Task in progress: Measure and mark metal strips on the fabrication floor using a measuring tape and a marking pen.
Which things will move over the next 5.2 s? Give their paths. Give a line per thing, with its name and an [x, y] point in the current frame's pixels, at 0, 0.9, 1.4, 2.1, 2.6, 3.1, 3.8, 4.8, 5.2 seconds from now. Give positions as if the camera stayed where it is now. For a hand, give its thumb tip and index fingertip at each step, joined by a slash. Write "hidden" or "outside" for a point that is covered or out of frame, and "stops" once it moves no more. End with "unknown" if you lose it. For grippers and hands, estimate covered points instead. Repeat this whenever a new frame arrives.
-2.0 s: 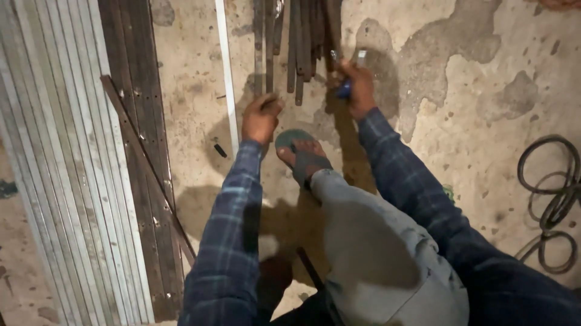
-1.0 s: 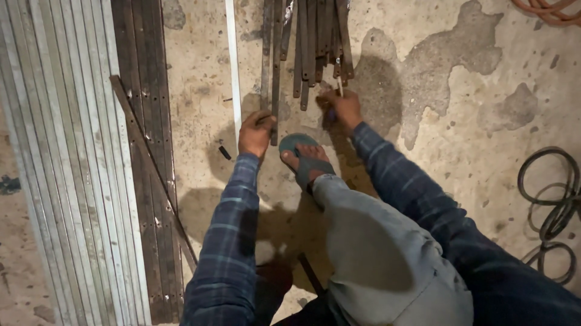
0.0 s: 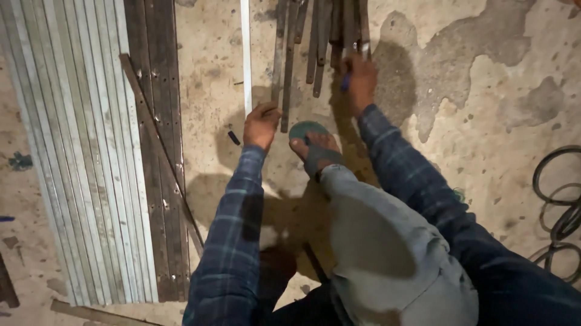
silver marking pen: [358, 49] [353, 50] [336, 52] [314, 54] [304, 71] [309, 66] [304, 74] [289, 113] [295, 111]
blue measuring tape: [345, 82] [332, 100] [325, 109] hidden hidden hidden hidden hidden hidden
long rusty metal strip: [289, 63] [289, 63] [289, 63] [289, 63] [289, 63] [289, 63] [275, 56] [246, 25] [246, 25]
long dark metal strip: hidden hidden hidden [313, 21] [300, 25] [308, 23] [306, 27] [276, 54] [272, 60]
left hand: [278, 113]/[276, 107] [280, 120]/[271, 104] [275, 116]/[260, 96] [279, 123]/[269, 101] [281, 120]/[270, 97] [276, 133]/[269, 97] [274, 124]/[267, 96] [276, 115]/[269, 101] [279, 127]/[265, 101]
right hand: [356, 54]/[345, 63] [343, 49]/[357, 41] [316, 87]/[319, 81] [305, 63]/[324, 64] [294, 78]/[310, 77] [304, 79]/[319, 80] [303, 80]/[319, 77] [282, 118]/[291, 117] [290, 118]/[298, 110]

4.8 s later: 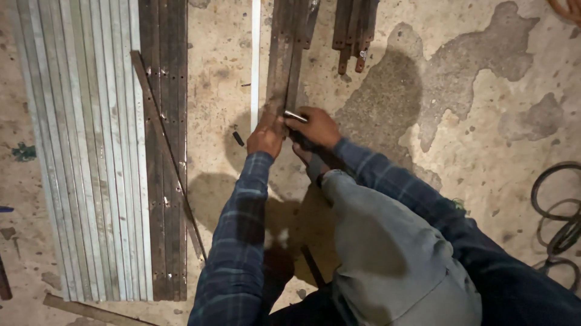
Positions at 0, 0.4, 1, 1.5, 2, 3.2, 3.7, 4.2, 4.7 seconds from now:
silver marking pen: [296, 116] [301, 114] [346, 61] [344, 60] outside [285, 115] [286, 97] [295, 87] [296, 90]
blue measuring tape: hidden hidden hidden hidden hidden [302, 133] [282, 158] stops
short rusty metal strip: [311, 22] [311, 22] [311, 22] [311, 22] outside [237, 94] [212, 109] [234, 122] [223, 124]
black pen cap: [238, 139] [238, 139] [238, 139] [238, 139] [238, 139] [238, 139] [246, 127] [254, 116] [263, 105]
left hand: [282, 118]/[275, 103] [285, 130]/[271, 103] [284, 131]/[270, 107] [283, 127]/[267, 96] [284, 132]/[269, 100] [268, 103]/[276, 101] [245, 112]/[252, 119] [268, 130]/[251, 127] [260, 104]/[262, 101]
right hand: [288, 121]/[298, 120] [296, 121]/[304, 113] [337, 63]/[354, 55] [336, 62]/[344, 61] [305, 5]/[322, 6] [283, 105]/[282, 104] [290, 102]/[284, 91] [297, 88]/[296, 83] [299, 88]/[301, 81]

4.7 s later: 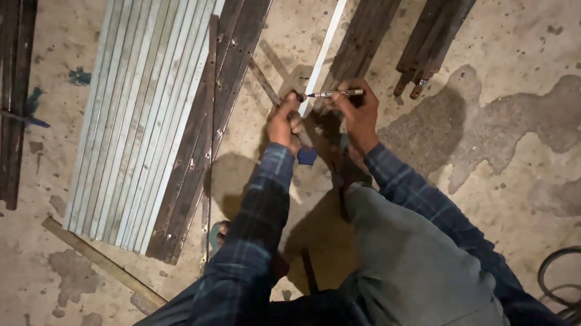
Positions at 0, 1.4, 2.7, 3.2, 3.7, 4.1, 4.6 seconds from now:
silver marking pen: [334, 93] [305, 118] stops
blue measuring tape: [307, 157] hidden hidden [333, 128] [336, 136] [342, 143] [342, 143]
short rusty metal strip: [271, 92] [269, 81] [267, 60] [296, 67] [292, 71] [270, 67] [272, 73]
left hand: [292, 97]/[294, 96] [292, 103]/[286, 96] [293, 82]/[294, 83] [291, 85]/[315, 85] [290, 84]/[314, 79] [257, 67]/[281, 65] [255, 68]/[279, 55]
right hand: [338, 93]/[341, 87] [303, 167]/[299, 154] [366, 114]/[364, 117] [322, 108]/[317, 115] [323, 118]/[321, 128] [327, 125]/[328, 135] [326, 126]/[319, 126]

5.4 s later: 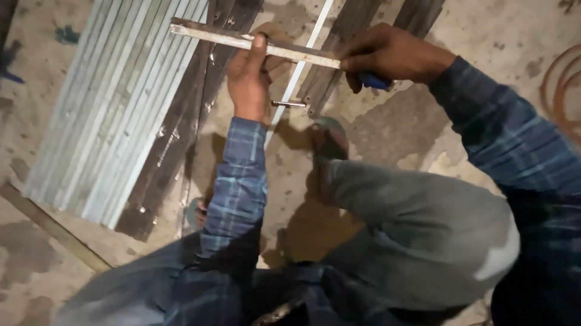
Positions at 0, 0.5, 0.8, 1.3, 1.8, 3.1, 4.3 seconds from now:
blue measuring tape: [374, 81] [339, 92] [355, 103] [361, 85] [362, 72] [382, 52] [381, 76]
short rusty metal strip: [254, 41] [157, 64] [176, 70] [191, 70] [201, 65] [200, 66] [201, 79]
left hand: [258, 39]/[271, 34] [157, 74]/[183, 42] [174, 76]/[191, 41] [191, 76]/[201, 42] [212, 83]/[209, 39] [195, 85]/[206, 24] [199, 96]/[209, 37]
right hand: [345, 63]/[343, 75] [295, 80]/[286, 53] [313, 83]/[305, 59] [315, 76]/[304, 65] [322, 44]/[316, 56] [337, 40]/[338, 20] [340, 63]/[339, 57]

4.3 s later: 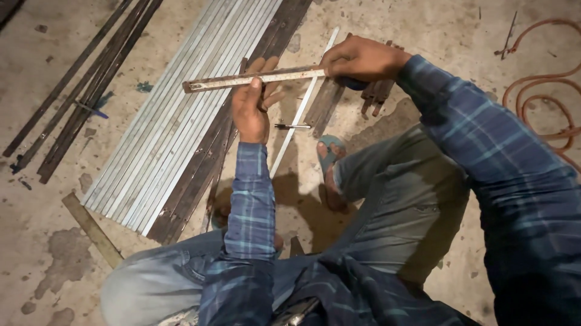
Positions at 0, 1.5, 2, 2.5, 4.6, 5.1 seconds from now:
blue measuring tape: [352, 82] [355, 79] [353, 79] [321, 95] hidden hidden
short rusty metal strip: [254, 76] [256, 67] [256, 68] [293, 92] hidden hidden
left hand: [254, 77]/[260, 60] [270, 76]/[265, 48] [273, 76]/[265, 50] [274, 74]/[277, 49] [253, 71]/[262, 70] [237, 73]/[247, 59]
right hand: [330, 72]/[329, 76] [322, 66]/[325, 73] [323, 68]/[326, 74] [294, 77]/[293, 75] unknown

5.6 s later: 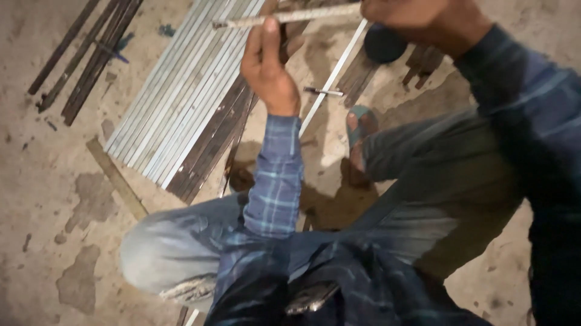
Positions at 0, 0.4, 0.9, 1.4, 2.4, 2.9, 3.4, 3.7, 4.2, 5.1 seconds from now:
silver marking pen: [324, 91] [324, 91] [324, 91] [324, 91] [324, 91] [326, 103] [328, 114] [329, 119] [314, 134] [318, 115]
blue measuring tape: hidden [389, 52] [379, 60] [378, 62] [372, 69] [350, 84] [339, 87] [398, 55] hidden hidden
short rusty metal strip: [304, 7] [324, 16] [313, 45] [312, 50] [312, 51] [295, 77] [315, 101] [322, 110] [325, 131] [327, 123]
black pen cap: [310, 90] [310, 90] [310, 90] [310, 90] [310, 90] hidden hidden hidden [301, 138] [300, 120]
left hand: [267, 30]/[276, 16] [282, 35]/[286, 31] [281, 67]/[284, 70] [281, 71]/[285, 74] [279, 73]/[283, 75] [280, 68]/[284, 67] [305, 62]/[314, 62] [323, 104]/[329, 110] [333, 139]/[332, 140] [333, 131]/[327, 131]

